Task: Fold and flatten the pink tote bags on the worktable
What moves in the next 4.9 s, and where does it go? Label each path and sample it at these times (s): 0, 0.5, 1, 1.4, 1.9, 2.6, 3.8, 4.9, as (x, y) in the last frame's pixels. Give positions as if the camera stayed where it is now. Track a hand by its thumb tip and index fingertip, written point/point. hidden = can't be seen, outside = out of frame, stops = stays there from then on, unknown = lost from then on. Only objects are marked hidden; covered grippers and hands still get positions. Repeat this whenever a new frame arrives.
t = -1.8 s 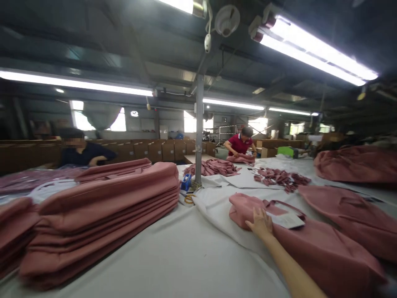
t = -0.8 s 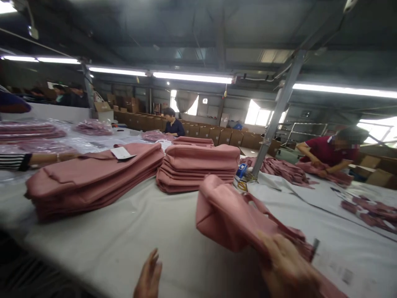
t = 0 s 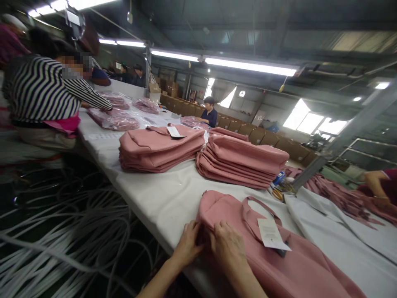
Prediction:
pink tote bag with tags: (273, 258) (257, 241) (256, 247) (262, 252) (269, 255) (251, 249) (244, 230) (270, 244)
left hand: (204, 242)/(205, 226) (210, 228)/(208, 214) (195, 221)/(188, 225) (190, 216)/(184, 221) (201, 231)/(188, 211) (185, 216)/(177, 221) (257, 242)/(257, 227) (276, 257)/(274, 259)
right hand: (215, 229)/(214, 233) (216, 210)/(224, 222) (243, 242)/(246, 240) (241, 233)/(251, 238) (239, 231)/(246, 239) (279, 270)/(283, 273) (303, 272)/(313, 252) outside

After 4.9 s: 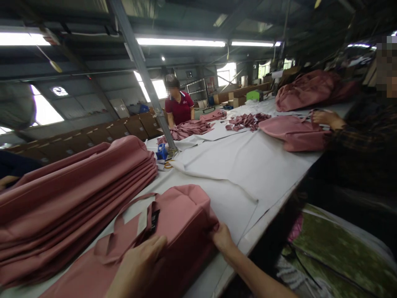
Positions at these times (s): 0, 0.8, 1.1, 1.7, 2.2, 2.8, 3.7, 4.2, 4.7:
pink tote bag with tags: (149, 248) (142, 271) (144, 268) (145, 268) (127, 275) (139, 259) (115, 288) outside (118, 273)
left hand: (156, 253)/(156, 258) outside/(112, 288) outside outside unknown
right hand: (199, 231)/(202, 223) (200, 225)/(186, 210) unknown

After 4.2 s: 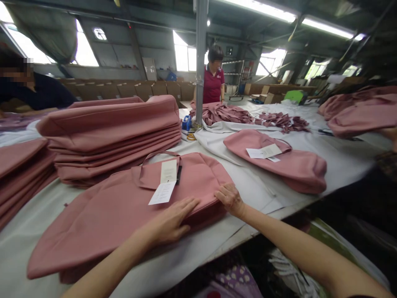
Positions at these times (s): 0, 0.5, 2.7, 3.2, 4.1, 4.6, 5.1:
pink tote bag with tags: (140, 215) (151, 204) hidden (149, 220) (180, 206) (168, 213) (164, 216)
left hand: (184, 230)/(196, 202) (202, 220)/(214, 199) unknown
right hand: (219, 194)/(215, 196) (225, 205)/(222, 209) unknown

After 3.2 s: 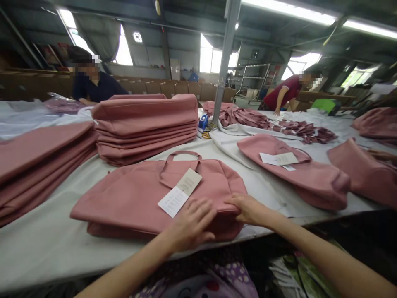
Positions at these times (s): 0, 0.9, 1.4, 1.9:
pink tote bag with tags: (164, 199) (190, 195) (179, 199) (176, 200)
left hand: (215, 240)/(221, 221) (210, 224)/(219, 215) (214, 255)/(219, 235) (133, 198)/(125, 183)
right hand: (237, 214)/(224, 205) (222, 221)/(216, 206) (214, 228)/(211, 206) (214, 237)/(209, 210)

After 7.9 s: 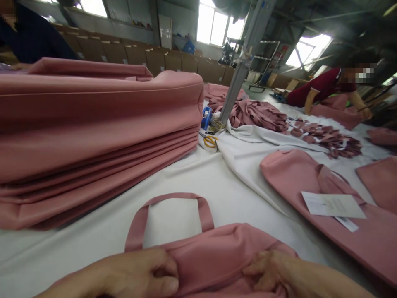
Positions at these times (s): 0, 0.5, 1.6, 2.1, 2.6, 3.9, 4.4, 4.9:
pink tote bag with tags: (198, 269) (199, 270) (194, 271) (171, 285) (176, 282) (170, 282) outside (166, 285)
left hand: (189, 277)/(189, 283) (221, 272)/(227, 236) (209, 268)/(219, 240) outside unknown
right hand: outside (248, 234)/(251, 255) (231, 225)/(233, 218) unknown

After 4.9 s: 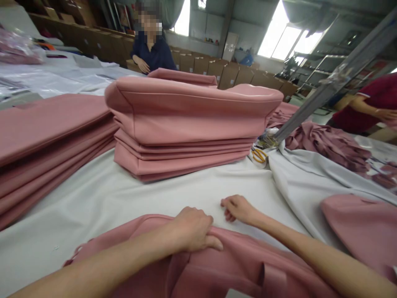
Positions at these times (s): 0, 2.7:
pink tote bag with tags: (211, 269) (211, 295)
left hand: (225, 247)/(206, 230) (146, 285)/(159, 250)
right hand: (222, 204)/(221, 217) outside/(305, 283)

